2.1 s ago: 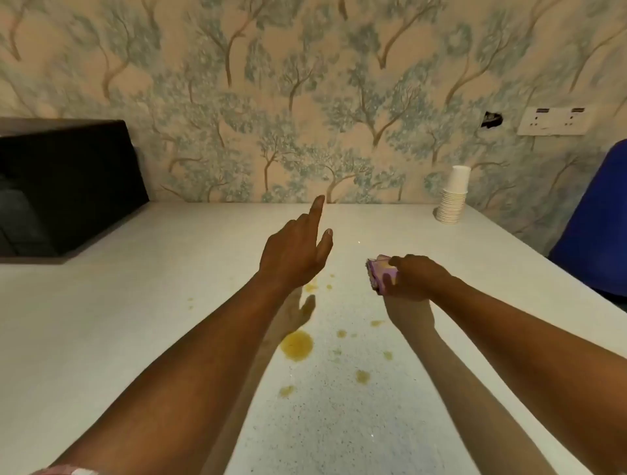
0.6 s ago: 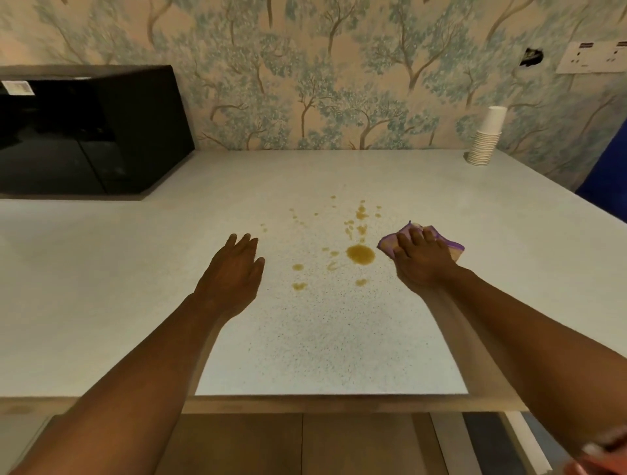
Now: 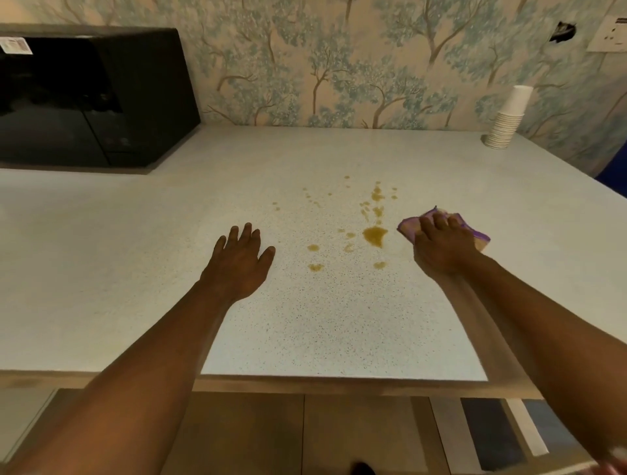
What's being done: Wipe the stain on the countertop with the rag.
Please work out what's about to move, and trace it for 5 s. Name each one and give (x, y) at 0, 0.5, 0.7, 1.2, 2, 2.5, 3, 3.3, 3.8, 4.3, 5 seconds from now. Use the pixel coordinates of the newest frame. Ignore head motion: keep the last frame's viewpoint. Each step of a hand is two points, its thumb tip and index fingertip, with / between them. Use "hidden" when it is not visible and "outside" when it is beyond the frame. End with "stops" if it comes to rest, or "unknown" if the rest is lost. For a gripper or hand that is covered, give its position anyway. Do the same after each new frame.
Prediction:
purple and yellow rag: (442, 229) (375, 242) (404, 255) (420, 199) (364, 208) (379, 188) (324, 180) (296, 200) (319, 239) (337, 269) (369, 285)
right hand: (418, 235)/(424, 218) (355, 252)/(355, 237) (384, 271)/(383, 252) (407, 200)/(411, 196) (363, 215)/(356, 205) (372, 191)/(378, 183) (307, 183)/(307, 172) (269, 210)/(257, 204) (297, 252)/(279, 238) (309, 280)/(291, 263) (338, 291)/(324, 268)

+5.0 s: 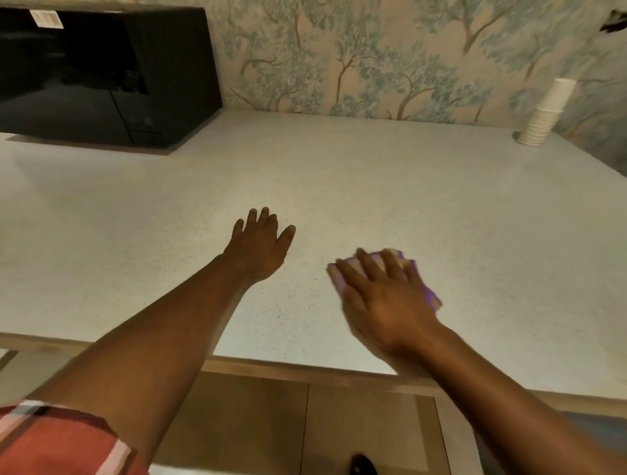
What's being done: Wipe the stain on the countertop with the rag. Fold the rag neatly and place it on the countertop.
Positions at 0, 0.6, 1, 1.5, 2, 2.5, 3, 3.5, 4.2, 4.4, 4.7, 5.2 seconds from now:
purple and yellow rag: (385, 279) (380, 246) (470, 232) (428, 174) (366, 164) (408, 185) (415, 218) (421, 292) (358, 298) stops
left hand: (289, 229)/(272, 215) (297, 216)/(279, 206) (303, 210)/(280, 196) (301, 211)/(280, 197) (300, 212)/(283, 195) (301, 213)/(281, 199) (303, 214)/(286, 201) (307, 218)/(292, 203) (348, 252)/(334, 249) (342, 266)/(325, 264) (346, 257)/(336, 259) (359, 261)/(353, 260)
right hand: (352, 283)/(339, 259) (347, 248)/(341, 230) (437, 222)/(432, 212) (406, 167)/(405, 173) (344, 162)/(341, 168) (381, 181)/(380, 179) (385, 217)/(376, 210) (375, 285)/(377, 255) (399, 264)/(388, 250) (410, 262)/(403, 246) (402, 260)/(402, 250) (380, 258)/(381, 247)

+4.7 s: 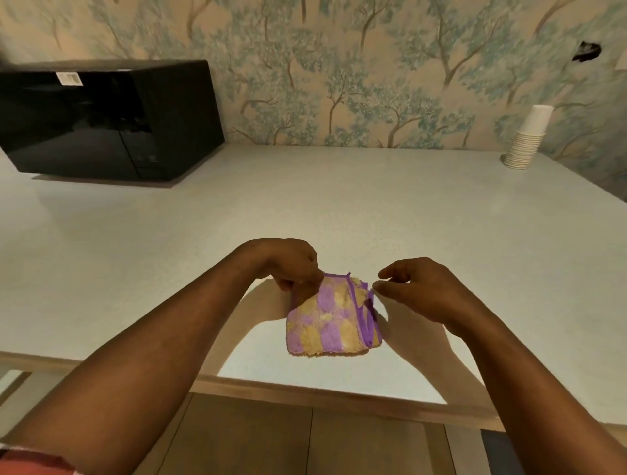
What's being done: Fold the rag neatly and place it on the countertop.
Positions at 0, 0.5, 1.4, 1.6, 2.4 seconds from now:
purple and yellow rag: (331, 315) (331, 314) (442, 203) (468, 192) (464, 201)
left hand: (321, 279)/(313, 281) (330, 282)/(326, 282) (423, 182)/(423, 166) (450, 174)/(447, 161) (457, 205)/(455, 208)
right hand: (372, 281)/(377, 272) (352, 279)/(358, 269) (473, 186)/(470, 189) (494, 176)/(496, 177) (472, 213)/(468, 208)

